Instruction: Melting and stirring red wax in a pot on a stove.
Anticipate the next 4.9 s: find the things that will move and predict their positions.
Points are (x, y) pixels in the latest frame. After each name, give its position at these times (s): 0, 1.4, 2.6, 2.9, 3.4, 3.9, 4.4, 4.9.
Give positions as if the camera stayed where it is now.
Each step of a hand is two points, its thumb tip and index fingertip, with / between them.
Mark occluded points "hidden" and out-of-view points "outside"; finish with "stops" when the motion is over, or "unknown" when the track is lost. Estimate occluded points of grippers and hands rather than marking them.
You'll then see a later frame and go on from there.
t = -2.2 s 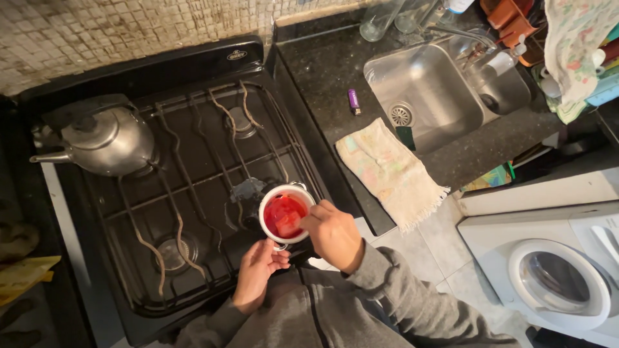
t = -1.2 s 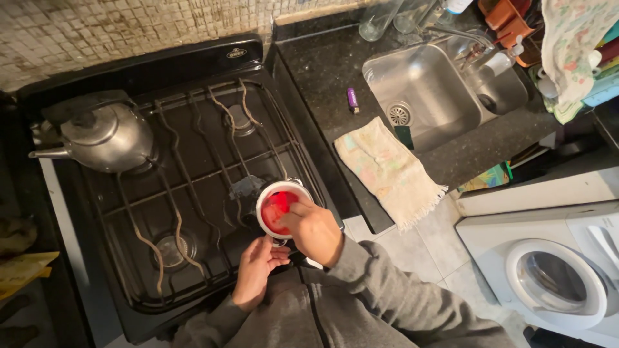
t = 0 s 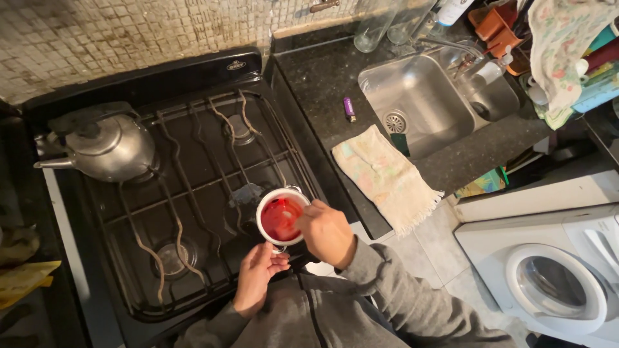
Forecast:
small white pot of red wax: (283, 217) (283, 218) (282, 217) (280, 217) (288, 215) (212, 241) (255, 224) (291, 214)
thin stirring stick: (292, 225) hidden (289, 227) (278, 210) hidden hidden hidden (295, 208)
left hand: (266, 245)/(279, 250) (265, 246)/(278, 249) (265, 245)/(277, 249) (264, 245)/(277, 248) (271, 244)/(282, 245) (210, 262)/(226, 259) (245, 258)/(257, 256) (273, 240)/(286, 246)
right hand: (302, 228)/(299, 227) (296, 231)/(290, 230) (299, 228)/(297, 229) (287, 219)/(283, 211) (296, 223)/(293, 217) (243, 258)/(235, 254) (271, 224)/(267, 218) (304, 210)/(305, 209)

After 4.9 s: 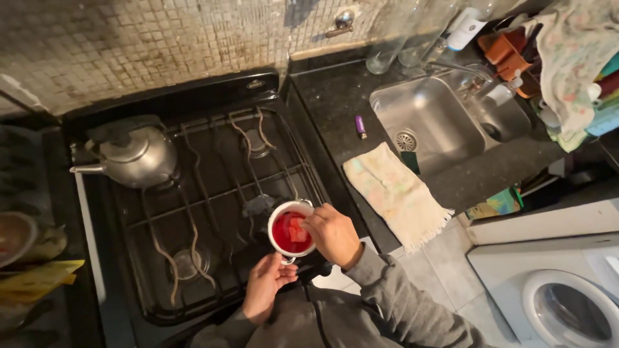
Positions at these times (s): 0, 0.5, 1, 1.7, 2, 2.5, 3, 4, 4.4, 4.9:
thin stirring stick: (297, 223) (291, 232) (286, 240) (292, 228) (295, 222) (295, 221) (296, 220) (288, 215) (290, 217) (286, 221)
right hand: (305, 225)/(306, 224) (294, 234)/(290, 232) (297, 240)/(290, 236) (289, 239)/(287, 238) (302, 224)/(299, 222) (290, 230)/(286, 227) (315, 221)/(312, 219) (304, 211)/(302, 210) (305, 218)/(302, 214) (301, 222)/(298, 220)

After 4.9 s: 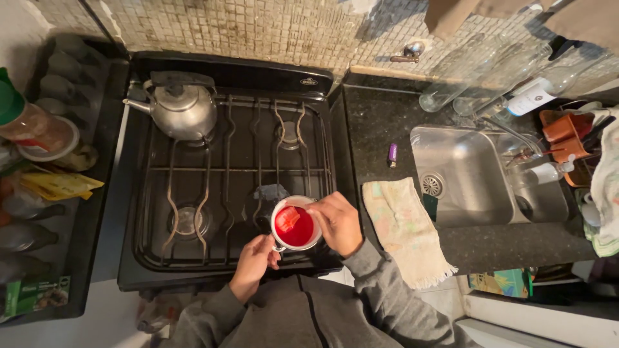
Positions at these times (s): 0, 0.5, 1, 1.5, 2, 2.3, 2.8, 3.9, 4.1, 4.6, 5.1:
thin stirring stick: (298, 206) (295, 204) (294, 204) (292, 206) (307, 222) (305, 226) (307, 223) (321, 210) (318, 211) (308, 218) (328, 220)
left hand: (270, 237)/(278, 247) (271, 236)/(279, 245) (271, 237)/(279, 246) (272, 237)/(281, 243) (275, 242)/(281, 247) (277, 244)/(281, 250) stops
right hand: (311, 211)/(309, 208) (309, 211)/(307, 207) (307, 210)/(304, 206) (305, 211)/(302, 208) (318, 223)/(316, 219) (315, 227)/(313, 226) (316, 227)/(313, 225) (337, 212)/(335, 207) (333, 214)/(330, 210) (319, 223)/(314, 221) (340, 225)/(339, 221)

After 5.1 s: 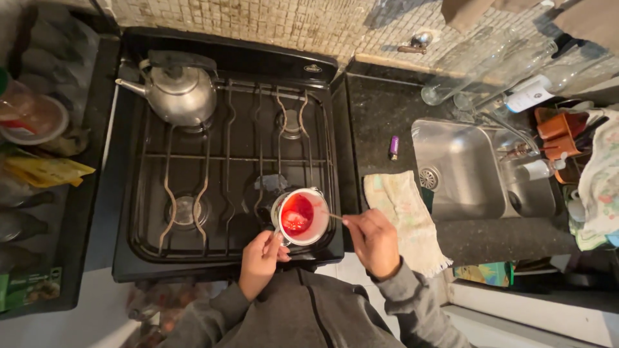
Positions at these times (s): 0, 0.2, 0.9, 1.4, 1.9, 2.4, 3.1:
thin stirring stick: (333, 216) (333, 210) (321, 216) (312, 222) (310, 194) stops
right hand: (345, 221)/(345, 217) (347, 217)/(345, 213) (331, 223)/(328, 219) (324, 226)/(320, 220) (326, 196)/(323, 196) (323, 198)/(321, 199) (321, 199)/(321, 198)

